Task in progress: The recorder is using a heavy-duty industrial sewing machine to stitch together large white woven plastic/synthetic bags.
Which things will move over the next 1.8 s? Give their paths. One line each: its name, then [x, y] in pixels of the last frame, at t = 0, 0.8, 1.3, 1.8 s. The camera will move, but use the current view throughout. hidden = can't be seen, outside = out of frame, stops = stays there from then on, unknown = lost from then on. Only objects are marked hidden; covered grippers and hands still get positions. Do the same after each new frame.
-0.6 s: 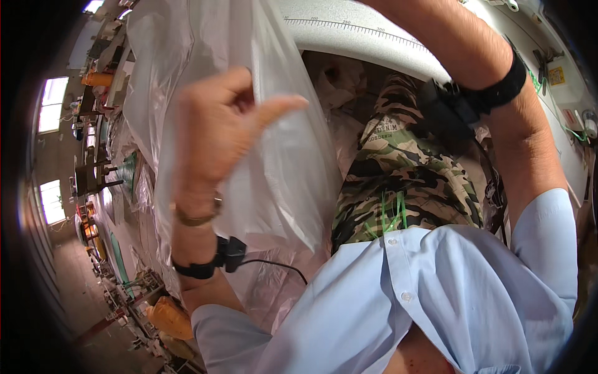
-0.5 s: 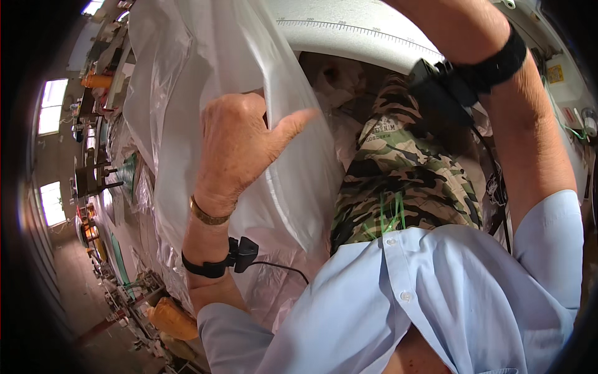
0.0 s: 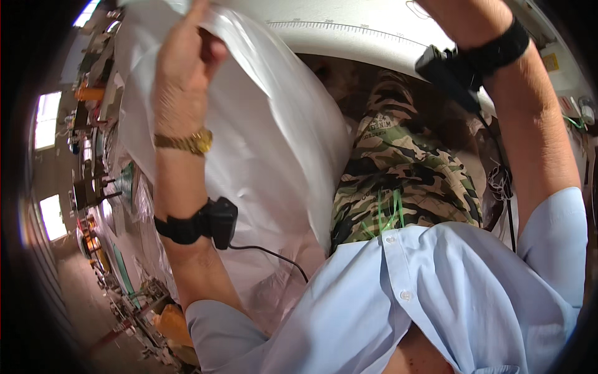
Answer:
white woven plastic bag: [262, 145] [256, 79] [324, 154] [391, 122]

